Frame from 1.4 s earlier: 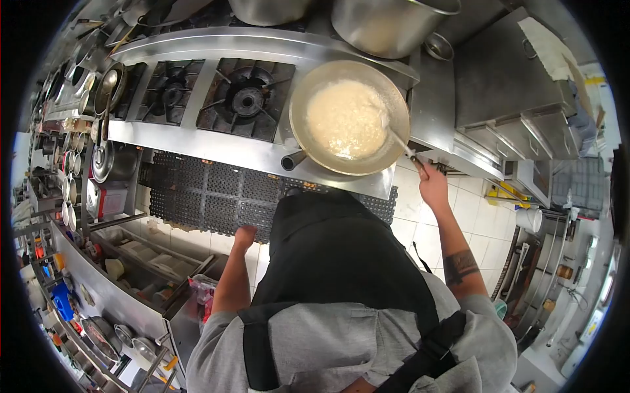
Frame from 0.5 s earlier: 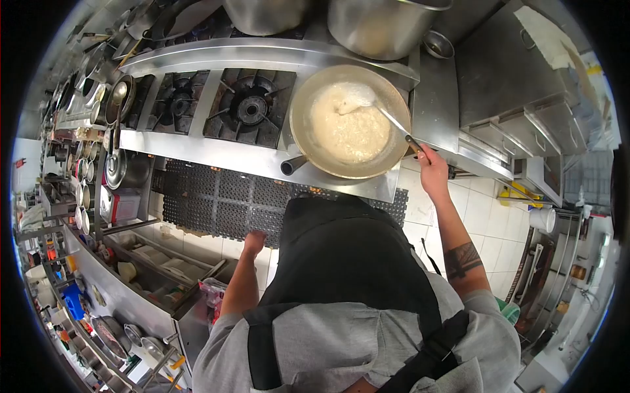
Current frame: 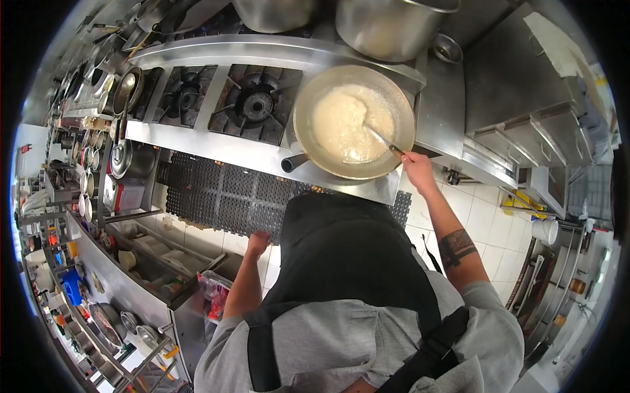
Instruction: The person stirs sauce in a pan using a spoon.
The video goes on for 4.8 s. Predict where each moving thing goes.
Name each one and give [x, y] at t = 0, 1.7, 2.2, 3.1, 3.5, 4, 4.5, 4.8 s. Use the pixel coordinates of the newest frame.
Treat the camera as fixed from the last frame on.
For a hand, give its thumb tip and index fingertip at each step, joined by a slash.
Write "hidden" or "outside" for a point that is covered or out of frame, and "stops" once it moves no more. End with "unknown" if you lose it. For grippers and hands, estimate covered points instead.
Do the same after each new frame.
long metal spoon with wooden handle: [377, 137] [401, 138] [380, 129] [387, 132] [399, 136] [384, 129] [370, 132] [395, 134]
right hand: [408, 156]/[407, 152] [423, 155]/[423, 160] [410, 149]/[412, 152] [413, 151]/[414, 155] [422, 154]/[424, 158] [414, 151]/[415, 153] [403, 151]/[406, 156] [420, 151]/[424, 155]

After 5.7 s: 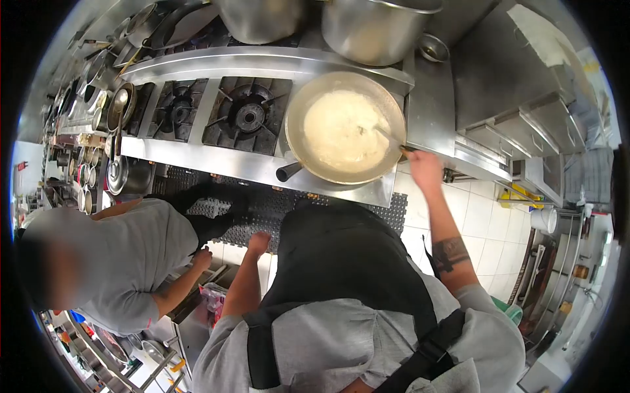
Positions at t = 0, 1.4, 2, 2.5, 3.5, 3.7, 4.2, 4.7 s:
long metal spoon with wooden handle: [388, 137] [380, 151] [386, 146] [377, 144] [393, 127] [370, 135] [362, 147] [390, 141]
left hand: [269, 240]/[267, 240] [275, 197]/[269, 194] [277, 201]/[273, 195] [270, 220]/[267, 220] [272, 218]/[271, 218] [270, 220]/[269, 221] [270, 228]/[270, 227] [275, 215]/[273, 214]
right hand: [411, 158]/[412, 161] [405, 176]/[406, 176] [412, 180]/[413, 180] [399, 171]/[400, 171] [416, 158]/[419, 154] [394, 157]/[395, 158] [401, 174]/[398, 176] [415, 170]/[417, 166]

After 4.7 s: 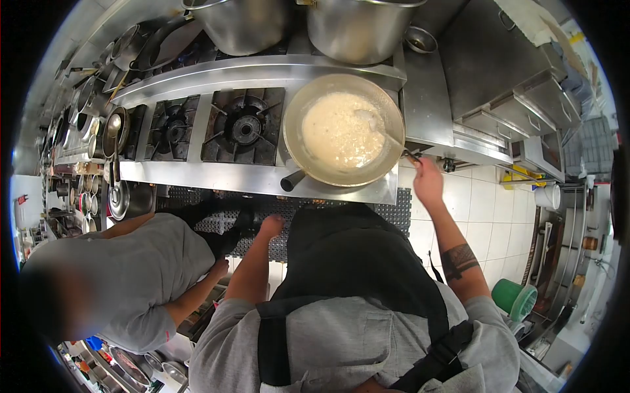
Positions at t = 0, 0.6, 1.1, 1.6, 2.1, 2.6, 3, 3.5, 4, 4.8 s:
long metal spoon with wooden handle: [390, 139] [366, 143] [370, 160] [374, 162] [391, 156] [388, 138] [389, 143] [372, 133] [363, 140] [394, 139]
left hand: [282, 225]/[281, 224] [279, 240]/[279, 240] [284, 234]/[283, 234] [279, 236]/[279, 236] [280, 234]/[280, 233] [281, 240]/[281, 238] [283, 238]/[283, 238] [283, 241]/[283, 240] [282, 239]/[280, 239] [279, 235]/[279, 235]
right hand: [418, 164]/[419, 161] [397, 162]/[398, 164] [409, 166]/[409, 170] [408, 167]/[411, 171] [417, 162]/[421, 167] [413, 152]/[417, 157] [413, 155]/[419, 158] [401, 150]/[404, 154] [394, 156]/[397, 161] [422, 161]/[427, 163]

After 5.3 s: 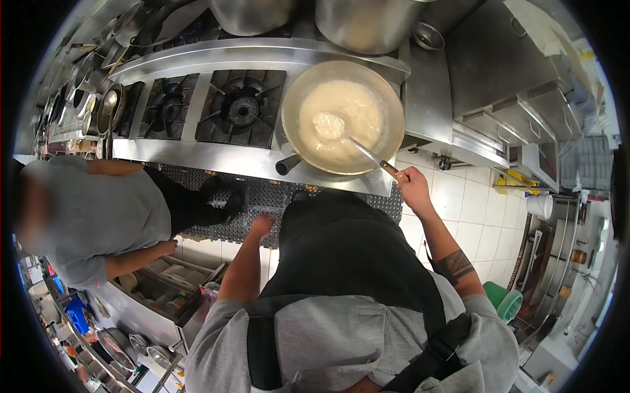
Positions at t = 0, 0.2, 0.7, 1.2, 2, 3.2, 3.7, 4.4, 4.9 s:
long metal spoon with wooden handle: [363, 149] [373, 132] [393, 119] [365, 145] [359, 144] stops
steel steamer drawer with rice tray: [557, 114] [557, 114] [557, 114] [557, 114] [557, 114] [577, 163] [576, 180] [578, 179] [566, 143]
left hand: [272, 223]/[273, 222] [270, 223]/[272, 221] [269, 227]/[270, 227] [273, 230]/[274, 229] [278, 235]/[276, 233] [349, 249]/[346, 248] [346, 252]/[341, 249] [356, 235]/[353, 232] [354, 245]/[347, 245]
right hand: [402, 172]/[403, 177] [412, 162]/[414, 163] [422, 149]/[427, 149] [399, 175]/[399, 181] [546, 133]/[543, 129] [577, 191]/[575, 190] [571, 216]/[569, 217] [571, 209]/[567, 210] [572, 144]/[567, 150]

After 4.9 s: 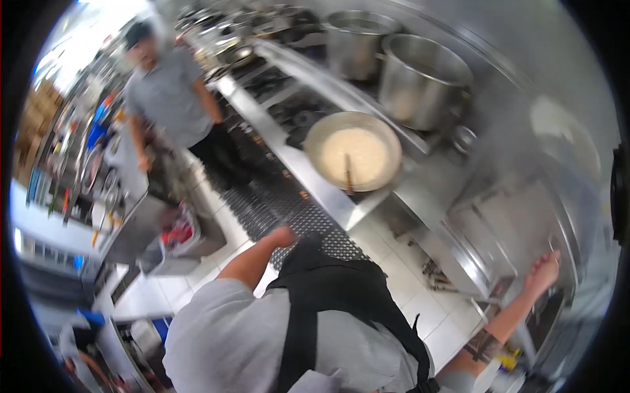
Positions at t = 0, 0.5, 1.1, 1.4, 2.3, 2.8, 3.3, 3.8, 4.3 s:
long metal spoon with wooden handle: [348, 173] [348, 173] [348, 165] [361, 166] [366, 180] [375, 169] [352, 178] [385, 160] [373, 157]
steel steamer drawer with rice tray: [546, 241] [544, 214] stops
left hand: [293, 239]/[289, 237] [252, 271]/[245, 271] [251, 196]/[253, 196] [245, 195]/[245, 196] [251, 202]/[252, 203] stops
right hand: [558, 251]/[548, 256] [530, 221]/[524, 224] [345, 171]/[354, 173] [362, 173]/[370, 175] [370, 182]/[377, 187] [380, 181]/[386, 181] [354, 188]/[355, 192] [386, 174]/[390, 173] [375, 170]/[379, 170]

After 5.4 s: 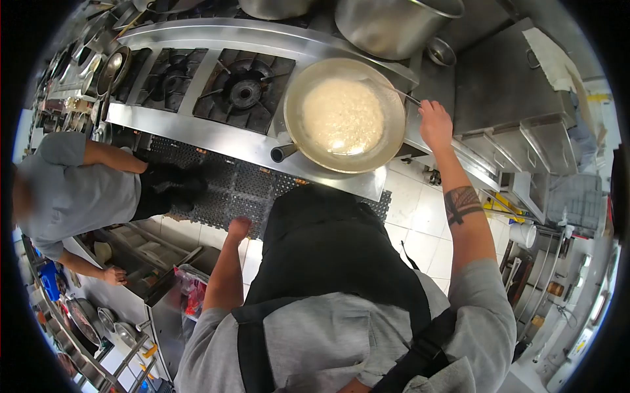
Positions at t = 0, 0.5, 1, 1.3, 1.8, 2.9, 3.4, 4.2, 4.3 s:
long metal spoon with wooden handle: [396, 90] [383, 150] [354, 137] [388, 119] [364, 136] [383, 133] [360, 134] [362, 136] [376, 149]
left hand: [250, 224]/[250, 223] [253, 246]/[254, 241] [247, 217]/[247, 216] [248, 233]/[248, 232] [248, 228]/[249, 228] stops
right hand: [425, 112]/[426, 108] [414, 167]/[417, 167] [394, 167]/[395, 167] [418, 153]/[421, 150] [395, 157]/[397, 157] [399, 152]/[406, 158] [385, 149]/[390, 154] [387, 149]/[394, 156] [405, 157]/[410, 164]

